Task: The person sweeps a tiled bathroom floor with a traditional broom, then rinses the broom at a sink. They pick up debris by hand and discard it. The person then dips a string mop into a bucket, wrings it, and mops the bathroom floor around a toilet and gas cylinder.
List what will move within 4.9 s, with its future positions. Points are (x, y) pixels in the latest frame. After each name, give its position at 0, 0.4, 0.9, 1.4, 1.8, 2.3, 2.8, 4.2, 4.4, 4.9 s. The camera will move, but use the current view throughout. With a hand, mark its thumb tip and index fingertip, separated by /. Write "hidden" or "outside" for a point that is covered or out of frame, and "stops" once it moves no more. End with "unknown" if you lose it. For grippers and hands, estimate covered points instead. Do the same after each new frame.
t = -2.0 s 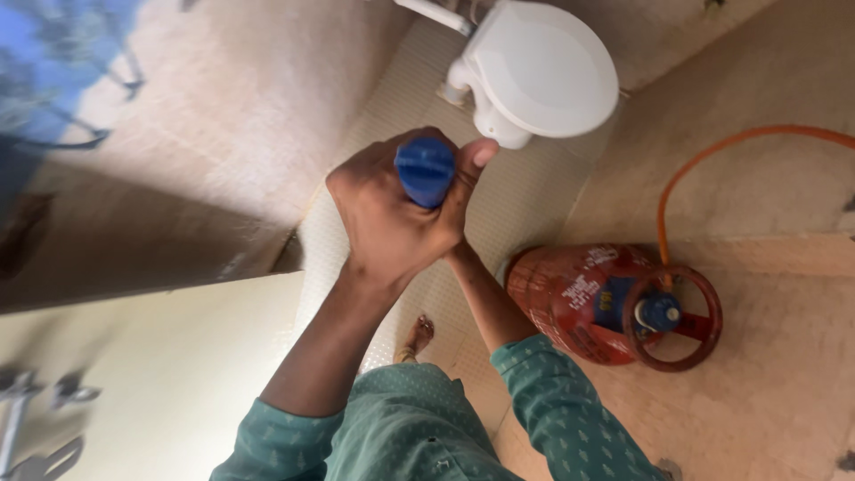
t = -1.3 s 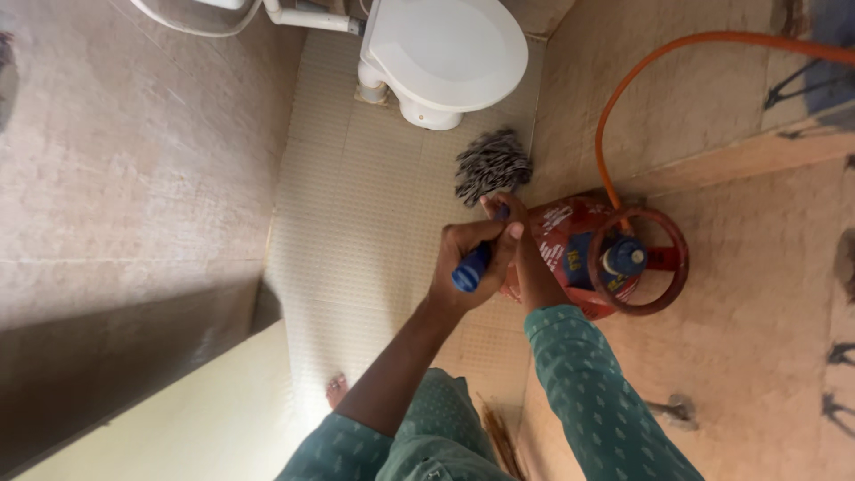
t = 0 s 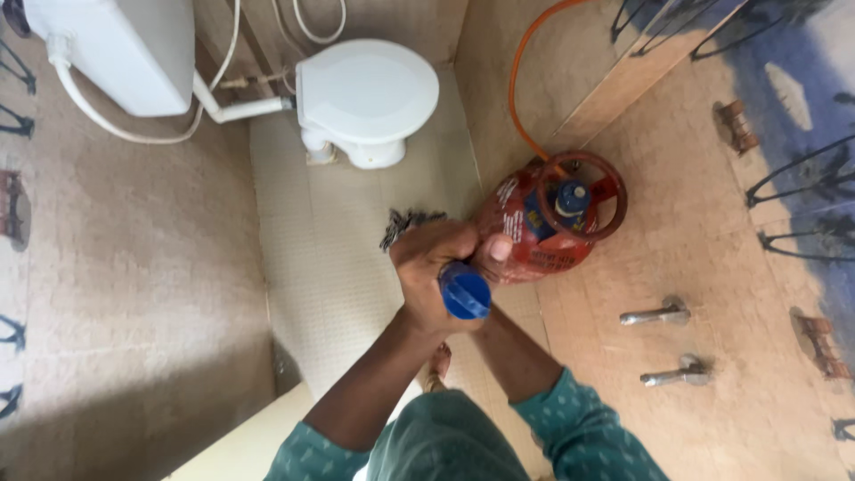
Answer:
blue-handled string mop: (448, 274) (444, 258) (441, 260) (468, 223) (498, 196) (510, 177) (472, 168) (410, 230) (463, 211) (456, 285)
left hand: (498, 243)/(455, 280) (531, 373)/(479, 344) (480, 325)/(461, 337) (528, 279)/(499, 297) (577, 252)/(551, 271) (593, 227)/(569, 249) (531, 169)/(511, 187) (459, 181)/(442, 211) (511, 199)/(494, 221) (503, 307)/(481, 334)
right hand: (433, 248)/(437, 274) (439, 286)/(441, 310) (418, 295)/(433, 301) (483, 267)/(483, 281) (536, 237)/(529, 259) (561, 227)/(536, 239) (479, 178)/(463, 183) (396, 215)/(390, 216) (446, 198)/(443, 195) (436, 278)/(436, 268)

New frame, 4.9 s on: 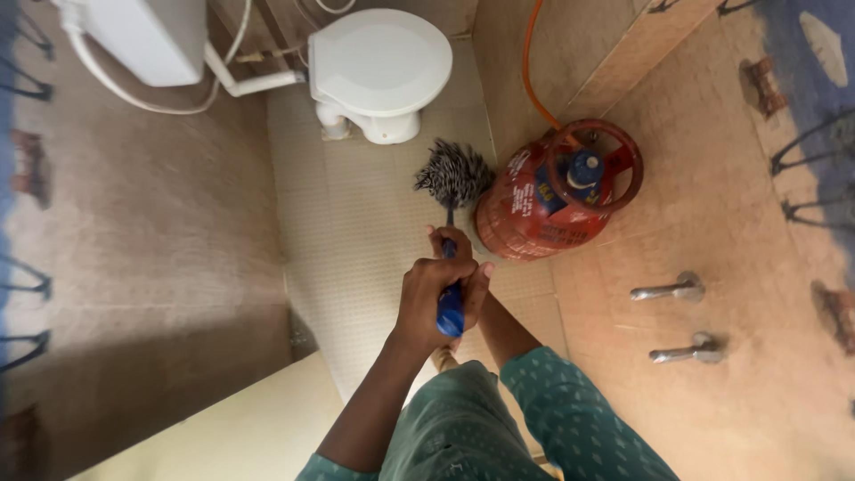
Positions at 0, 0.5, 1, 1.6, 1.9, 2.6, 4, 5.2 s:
blue-handled string mop: (450, 250) (327, 423) (437, 416) (632, 467) (606, 472) (590, 341) (592, 219) (543, 180)
red gas cylinder: (548, 198) (548, 198) (548, 198) (548, 198) (548, 198) (548, 198) (546, 191) (499, 169)
left hand: (489, 266)/(466, 293) (369, 406)/(341, 436) (512, 423)/(462, 454) outside outside (614, 420)/(601, 390) (571, 132)/(567, 123) (522, 93)/(527, 79)
right hand: (434, 246)/(435, 236) (353, 373)/(326, 404) (439, 358)/(427, 372) (640, 441)/(611, 406) (591, 442)/(567, 407) (585, 324)/(575, 332) (593, 206)/(618, 206) (542, 168)/(549, 174)

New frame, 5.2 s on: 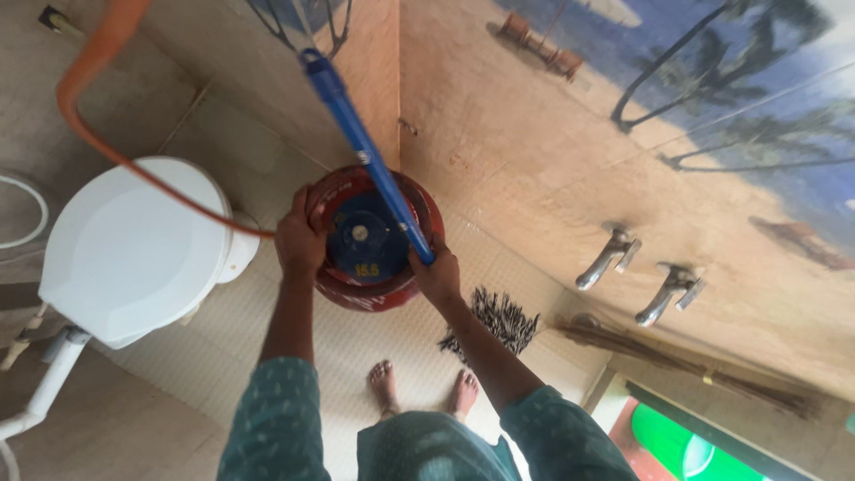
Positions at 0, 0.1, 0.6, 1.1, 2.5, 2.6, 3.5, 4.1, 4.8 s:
blue-handled string mop: (422, 254) (407, 264) (390, 273) (478, 349) (486, 313) (509, 313) outside outside (625, 471)
red gas cylinder: (371, 240) (361, 236) (353, 226) (346, 220) stops
left hand: (319, 202)/(308, 181) (311, 197)/(304, 178) (302, 220)/(276, 192) (516, 375)/(492, 331) (568, 352)/(530, 374) (599, 361)/(555, 384) outside outside outside
right hand: (411, 246)/(422, 239) (395, 260)/(407, 252) (367, 270)/(383, 266) (462, 309)/(462, 316) (448, 307)/(450, 273) (468, 308)/(471, 276) (459, 459)/(447, 438) (491, 474)/(478, 436) (583, 371)/(573, 368)

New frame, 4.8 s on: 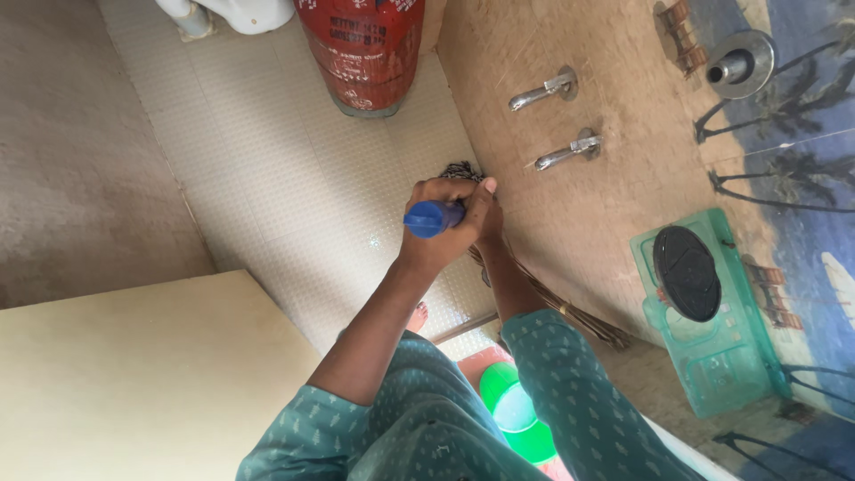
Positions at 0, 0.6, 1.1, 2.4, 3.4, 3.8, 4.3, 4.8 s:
blue-handled string mop: (450, 214) (448, 256) (337, 369) (446, 391) (537, 304) (516, 304) (514, 340) (565, 438)
brown stick broom: (561, 307) (561, 307) (561, 307) (561, 307) (544, 291) (539, 288) (507, 326) outside
left hand: (493, 183)/(474, 212) (499, 247)/(465, 277) (352, 420)/(345, 426) (485, 467)/(459, 464) (551, 305)/(546, 317) (534, 299)/(524, 320) (536, 343)/(526, 353) (578, 448)/(559, 444)
right hand: (470, 189)/(465, 197) (478, 222)/(453, 238) (330, 342)/(327, 355) (440, 354)/(435, 339) (569, 315)/(576, 299) (575, 312)/(585, 303) (531, 354)/(529, 347) outside

